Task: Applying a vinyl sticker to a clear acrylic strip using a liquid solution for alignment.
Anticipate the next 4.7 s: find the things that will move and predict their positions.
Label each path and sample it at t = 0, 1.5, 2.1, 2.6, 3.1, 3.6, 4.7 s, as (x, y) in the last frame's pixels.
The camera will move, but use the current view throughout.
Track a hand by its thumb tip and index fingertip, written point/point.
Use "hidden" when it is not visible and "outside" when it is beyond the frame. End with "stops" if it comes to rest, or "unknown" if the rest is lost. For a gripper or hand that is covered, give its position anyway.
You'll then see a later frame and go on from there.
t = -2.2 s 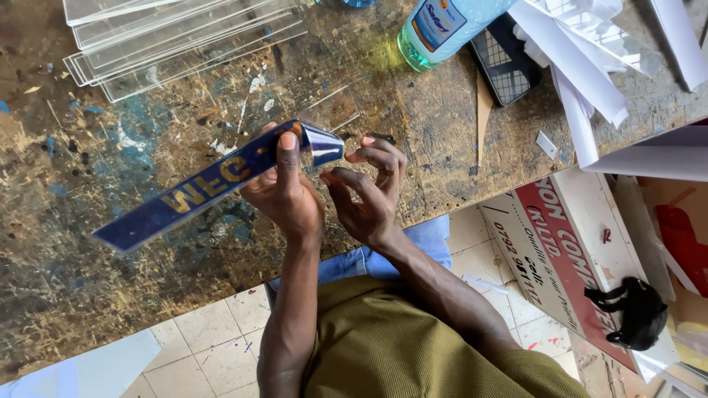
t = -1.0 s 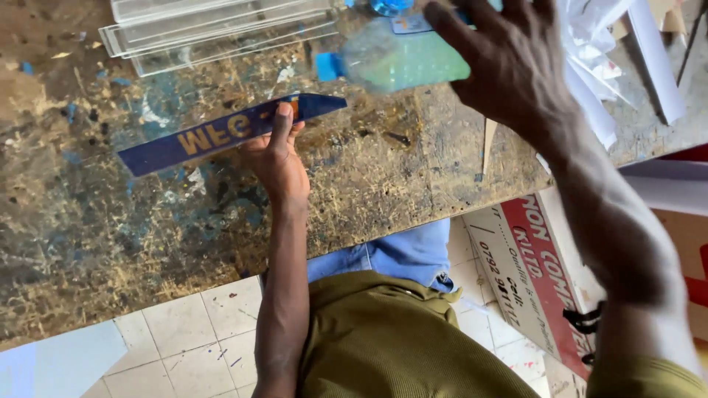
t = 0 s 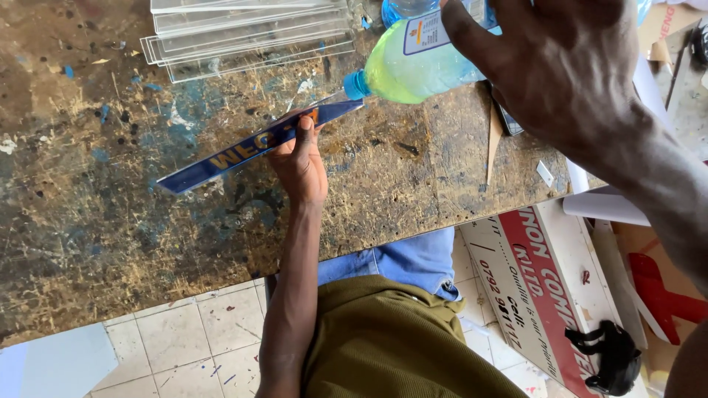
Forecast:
clear acrylic strip with blue, gold-lettered vinyl sticker: (260, 144) (254, 128) (246, 126) (255, 133) (254, 134) (261, 131) (271, 133)
plastic bottle of green liquid with light blue cap: (459, 46) (476, 34) stops
left hand: (306, 123)/(301, 116) (343, 116)/(326, 107) (317, 108)/(306, 98) (314, 108)/(300, 98) (310, 113)/(297, 104) (317, 112)/(301, 104) (328, 118)/(315, 109)
right hand: (485, 3)/outside (403, 103)/(371, 92) (376, 100)/(385, 71) (352, 135)/(355, 113) (358, 138)/(347, 104) (365, 135)/(355, 98) (371, 131)/(367, 125)

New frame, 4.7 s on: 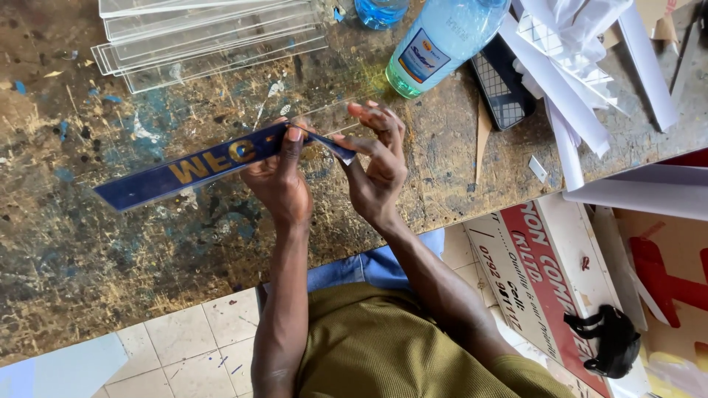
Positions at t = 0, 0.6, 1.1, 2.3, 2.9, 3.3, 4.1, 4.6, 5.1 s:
clear acrylic strip with blue, gold-lettered vinyl sticker: (230, 155) (245, 151) (253, 145) (275, 141) (279, 115) (283, 136) (300, 115) (361, 135) (353, 165)
left hand: (294, 132)/(280, 123) (318, 131)/(304, 123) (322, 130)/(308, 121) (344, 139)/(335, 129) (346, 141)/(334, 122) (288, 139)/(275, 125) (301, 124)/(321, 134) (350, 154)/(344, 177) (343, 166)/(341, 180)
right hand: (339, 146)/(334, 141) (347, 131)/(348, 126) (412, 117)/(395, 133) (373, 123)/(371, 134) (352, 152)/(349, 140) (361, 162)/(358, 152) (327, 198)/(326, 189) (348, 132)/(342, 135) (435, 100)/(412, 117)

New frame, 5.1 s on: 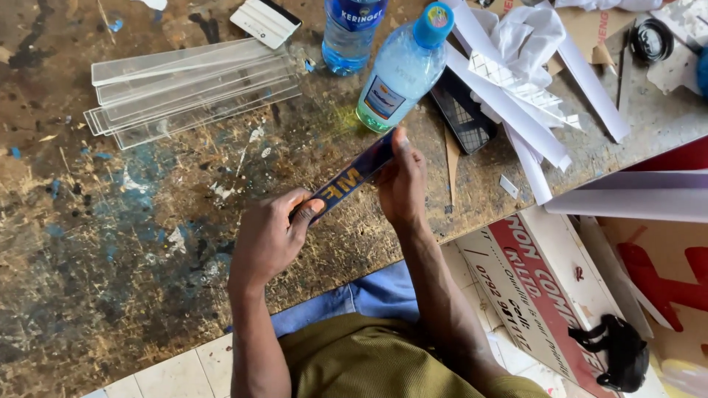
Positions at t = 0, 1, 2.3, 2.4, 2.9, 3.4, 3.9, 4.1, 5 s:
clear acrylic strip with blue, gold-lettered vinyl sticker: (327, 196) (347, 197) (300, 170) (294, 170) (291, 181) (314, 193) stops
left hand: (317, 198)/(317, 211) (356, 191)/(341, 205) (292, 167)/(295, 183) (290, 164)/(291, 179) (282, 181)/(289, 189) (305, 189)/(306, 186) (314, 186)/(320, 182) (309, 187)/(314, 182) (311, 192)/(314, 188)
right hand: (398, 132)/(378, 148) (407, 130)/(410, 129) (333, 222)/(336, 227) (318, 234)/(320, 239) (325, 245)/(322, 237) (347, 193)/(324, 184) (364, 187)/(336, 188) (374, 179)/(338, 179) (367, 171)/(325, 180)

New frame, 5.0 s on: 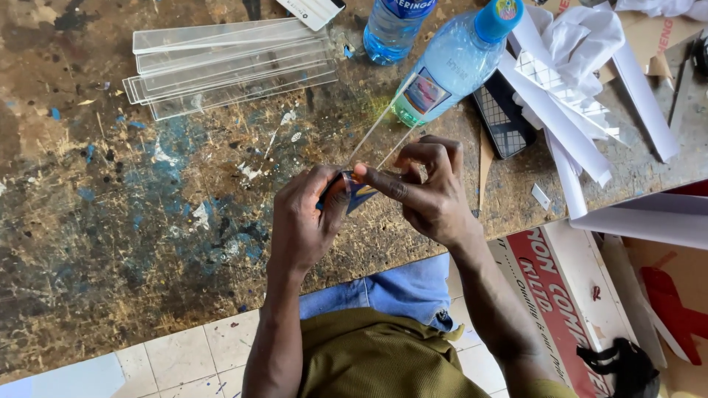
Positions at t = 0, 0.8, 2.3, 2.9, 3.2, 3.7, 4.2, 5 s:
left hand: (344, 182)/(346, 179) (356, 183)/(349, 174) (342, 179)/(337, 173) (335, 175)/(335, 170) (336, 174)/(337, 171) (337, 174)/(332, 173) (355, 176)/(342, 172) (349, 181)/(340, 175)
right hand: (404, 166)/(361, 171) (398, 180)/(372, 182) (394, 177)/(387, 167) (419, 166)/(403, 171) (420, 168)/(395, 191) (408, 168)/(406, 185) (391, 185)/(373, 171) (380, 168)/(368, 181)

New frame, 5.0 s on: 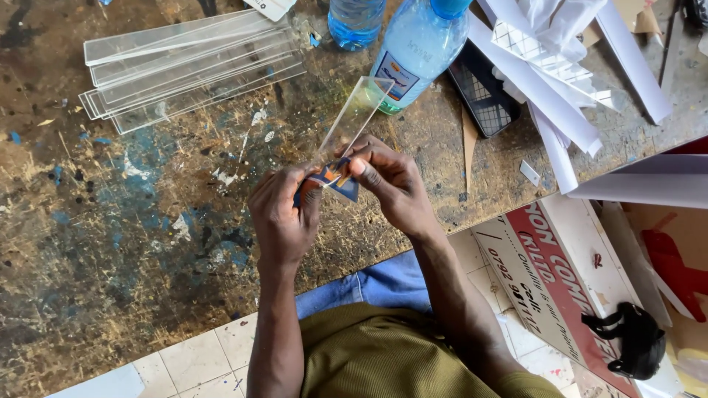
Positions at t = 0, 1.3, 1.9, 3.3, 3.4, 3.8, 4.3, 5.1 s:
clear acrylic strip with blue, gold-lettered vinyl sticker: (330, 175) (286, 191) (304, 195) (301, 187) (299, 182) (325, 191) (324, 174) (304, 167)
plastic bottle of green liquid with light blue cap: (419, 51) (380, 73) (410, 93) (422, 58) (417, 61) stops
left hand: (322, 180)/(314, 174) (273, 169)/(270, 152) (286, 176)/(292, 147) (289, 156)/(305, 161) (285, 151)/(303, 153) (308, 141)/(303, 135) (288, 137)/(301, 147) (256, 118)/(249, 123)
right hand: (352, 164)/(343, 178) (381, 70)/(324, 68) (414, 88)/(377, 83) (372, 108)/(416, 35) (383, 118)/(438, 41) (354, 184)/(340, 182) (301, 203)/(292, 155) (329, 195)/(329, 179)

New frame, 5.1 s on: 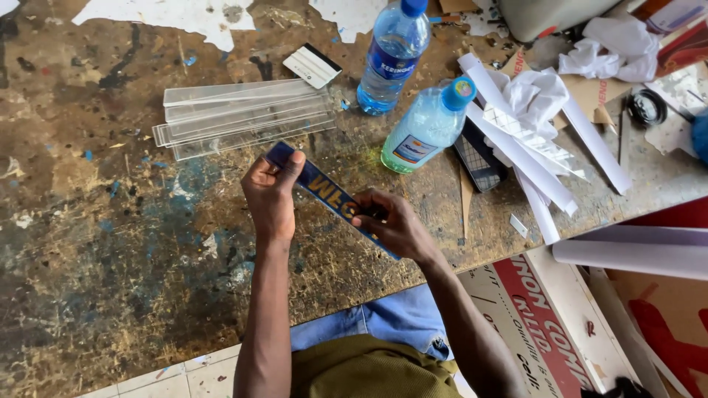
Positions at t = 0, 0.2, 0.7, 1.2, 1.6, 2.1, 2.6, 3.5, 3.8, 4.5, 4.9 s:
clear acrylic strip with blue, gold-lettered vinyl sticker: (333, 198) (335, 200) (339, 204) (337, 204) (344, 200) (343, 198) (352, 196) (355, 204) (334, 197) (336, 182) (346, 184)
plastic bottle of green liquid with light blue cap: (426, 127) (426, 127) (426, 127) (426, 127) (426, 127) (426, 127) (426, 127) (426, 127) (428, 125) (448, 108) (448, 108)
left hand: (302, 155)/(294, 158) (304, 163)/(302, 167) (274, 169)/(286, 176) (289, 170)/(290, 180) (245, 174)/(295, 180) (268, 175)/(292, 183) (301, 176)/(299, 173) (284, 178)/(290, 190) (260, 182)/(268, 197) (253, 179)/(262, 189) (269, 179)/(278, 191)
right hand: (351, 223)/(351, 211) (348, 220)/(349, 211) (355, 223)/(351, 212) (360, 222)/(356, 211) (370, 214)/(365, 203) (371, 213)/(364, 201) (374, 214)/(369, 202) (397, 195)/(396, 187) (384, 165)/(437, 120) (425, 174)/(419, 165) (431, 177)/(424, 173)

